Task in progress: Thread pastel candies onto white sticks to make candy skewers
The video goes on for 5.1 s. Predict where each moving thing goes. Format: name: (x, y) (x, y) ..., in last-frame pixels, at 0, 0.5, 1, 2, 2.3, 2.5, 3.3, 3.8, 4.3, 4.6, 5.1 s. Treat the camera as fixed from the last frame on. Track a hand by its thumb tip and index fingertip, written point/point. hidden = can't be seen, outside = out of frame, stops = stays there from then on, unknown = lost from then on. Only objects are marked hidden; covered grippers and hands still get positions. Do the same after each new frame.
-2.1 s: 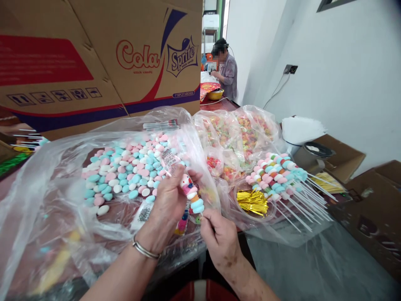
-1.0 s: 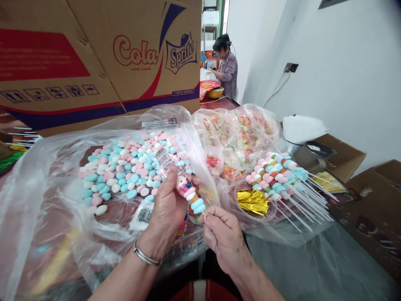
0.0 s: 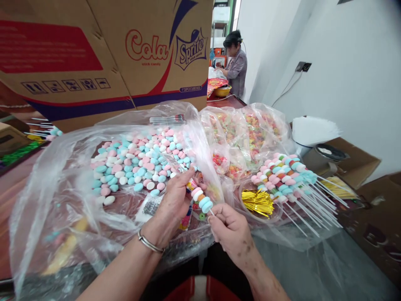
pastel candy skewer: (200, 197) (202, 196) (202, 195) (207, 192) (206, 192) (210, 190) (208, 184) (213, 192) (220, 191) (222, 194) (219, 196)
clear printed candy wrapper: (182, 176) (189, 177) (189, 168) (190, 169) (190, 168) (190, 167) (197, 161) (200, 162) (205, 157) (215, 157) (207, 157)
left hand: (198, 167)/(196, 177) (199, 165)/(202, 176) (194, 169)/(201, 173) (192, 165)/(200, 170) (195, 169)/(206, 174) (200, 170)/(208, 176) (215, 178)/(217, 185) (206, 167)/(218, 178) (218, 176)/(220, 194) (224, 182)/(225, 196) (209, 168)/(218, 176)
right hand: (209, 217)/(210, 224) (210, 212)/(214, 227) (212, 215)/(207, 222) (216, 212)/(216, 227) (216, 213)/(208, 218) (217, 206)/(213, 218) (222, 213)/(211, 187) (225, 216)/(218, 187) (227, 213)/(227, 183) (228, 219)/(223, 185) (229, 220)/(225, 188)

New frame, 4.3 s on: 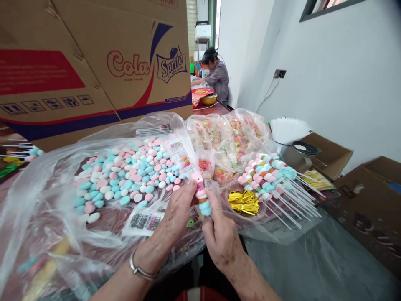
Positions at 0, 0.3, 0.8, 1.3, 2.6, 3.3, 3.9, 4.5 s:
pastel candy skewer: (202, 196) (205, 198) (201, 200) (196, 204) (193, 203) (190, 205) (192, 205) (194, 204)
clear printed candy wrapper: (186, 164) (196, 163) (187, 164) (183, 173) (174, 179) (173, 181) (178, 180) (181, 182)
left hand: (199, 181)/(202, 199) (205, 186)/(208, 200) (189, 174)/(200, 181) (192, 160)/(193, 163) (186, 170)/(187, 176) (175, 173)/(182, 176) (183, 174)/(190, 178) (188, 176)/(192, 181)
right hand: (212, 217)/(209, 187) (214, 223)/(206, 190) (214, 223)/(207, 192) (208, 226)/(200, 195) (200, 218)/(203, 231) (202, 220)/(198, 228) (199, 218)/(201, 228) (202, 219)/(198, 206)

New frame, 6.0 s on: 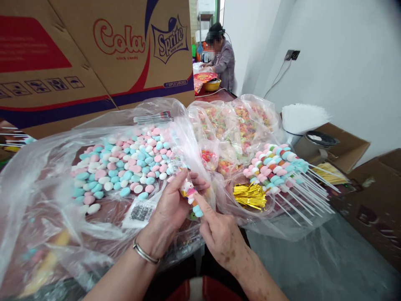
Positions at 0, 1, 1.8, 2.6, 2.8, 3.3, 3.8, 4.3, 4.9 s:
pastel candy skewer: (193, 199) (194, 203) (193, 194) (190, 189) (188, 194) (187, 195) (186, 198) (182, 200) (186, 198)
clear printed candy wrapper: (182, 175) (182, 180) (181, 177) (176, 174) (173, 177) (173, 183) (173, 187) (169, 185) (173, 179)
left hand: (187, 170)/(196, 175) (190, 171)/(192, 178) (184, 171)/(193, 174) (178, 164)/(184, 165) (181, 166)/(181, 170) (182, 172)/(184, 177) (179, 174)/(181, 179) (163, 167)/(176, 170) (185, 174)/(189, 180)
right hand: (207, 219)/(195, 194) (207, 218)/(199, 194) (206, 210)/(200, 210) (205, 206)/(199, 217) (203, 209)/(200, 218) (205, 208)/(202, 213) (204, 210)/(204, 220) (199, 215)/(197, 227) (199, 209)/(193, 213)

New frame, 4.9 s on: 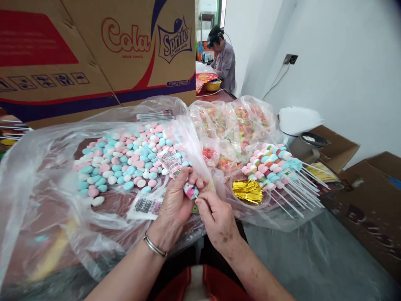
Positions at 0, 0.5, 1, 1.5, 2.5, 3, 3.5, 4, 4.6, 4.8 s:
pastel candy skewer: (189, 190) (185, 190) (190, 187) (179, 187) (183, 164) (201, 213) (206, 214) (198, 172) (204, 174) (203, 173)
clear printed candy wrapper: (178, 172) (174, 173) (183, 174) (175, 182) (182, 158) (192, 184) (205, 213) (201, 168) (207, 170) (206, 169)
left hand: (190, 167)/(192, 173) (185, 165)/(186, 172) (194, 170)/(195, 174) (182, 164)/(179, 171) (201, 170)/(200, 185) (210, 222)/(206, 233) (185, 218)/(192, 226) (194, 187)/(186, 201) (199, 189)/(194, 203) (199, 188)/(195, 201)
right hand: (201, 200)/(196, 204) (204, 210)/(200, 220) (201, 200)/(196, 205) (205, 207)/(201, 217) (216, 189)/(216, 176) (209, 215)/(201, 204) (218, 211)/(221, 217) (247, 189)/(243, 188) (241, 181)/(237, 184) (246, 180)/(240, 181)

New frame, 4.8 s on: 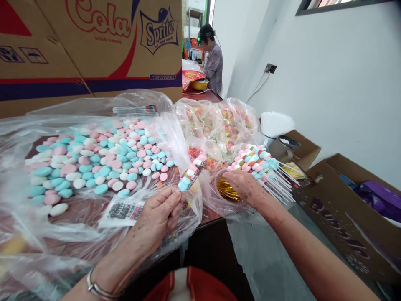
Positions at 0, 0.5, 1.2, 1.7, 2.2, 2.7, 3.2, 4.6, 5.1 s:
pastel candy skewer: (189, 175) (202, 175) (205, 174) (210, 176) (202, 165) (193, 153) (157, 157) hidden hidden
clear printed candy wrapper: (192, 171) (204, 171) (208, 170) (213, 173) (205, 162) (195, 149) (155, 151) hidden hidden
gold twist tie: hidden hidden (197, 191) (191, 184) (196, 194) (185, 172) (163, 182) hidden hidden
clear printed candy wrapper: (127, 212) (127, 212) (127, 212) (127, 212) (127, 212) (127, 212) (127, 212) (127, 212) (134, 220)
left hand: (185, 191)/(181, 205) (195, 190)/(191, 203) (196, 189)/(193, 195) (201, 188)/(198, 196) (197, 211)/(197, 218) (183, 181)/(187, 173) (168, 201)/(174, 208) unknown
right hand: (231, 180)/(225, 181) (228, 173)/(225, 180) (200, 195)/(200, 201) (204, 193)/(200, 199) (202, 208)/(201, 210) (191, 172)/(190, 182) (168, 178)/(168, 185) (140, 257)/(148, 263) (143, 270)/(149, 279)

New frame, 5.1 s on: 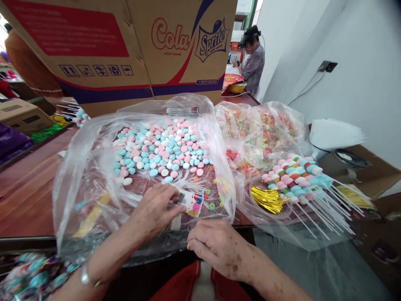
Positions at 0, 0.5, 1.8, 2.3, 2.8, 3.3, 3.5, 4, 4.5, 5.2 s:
clear printed candy wrapper: (184, 201) (186, 201) (217, 190) (226, 186) (220, 183) (206, 185) (207, 190) (206, 192) (209, 195) (212, 207)
pastel candy skewer: hidden hidden hidden (314, 160) (313, 156) (247, 187) (247, 193) (243, 200) (235, 201) (223, 207)
left hand: (181, 205)/(175, 204) (186, 197)/(182, 200) (214, 190)/(206, 202) (216, 187)/(214, 195) (208, 182)/(207, 191) (201, 183)/(199, 195) (202, 187)/(197, 198) (202, 187)/(195, 199) (204, 194)/(198, 202) (222, 224)/(218, 219)
right hand: (189, 243)/(190, 253) (194, 237)/(192, 248) (229, 184)/(230, 198) (313, 170)/(308, 159) (342, 182)/(332, 174) (295, 197)/(278, 189) (294, 200)/(278, 192) (293, 207)/(277, 199) (277, 207)/(267, 203) (259, 204)/(251, 203)

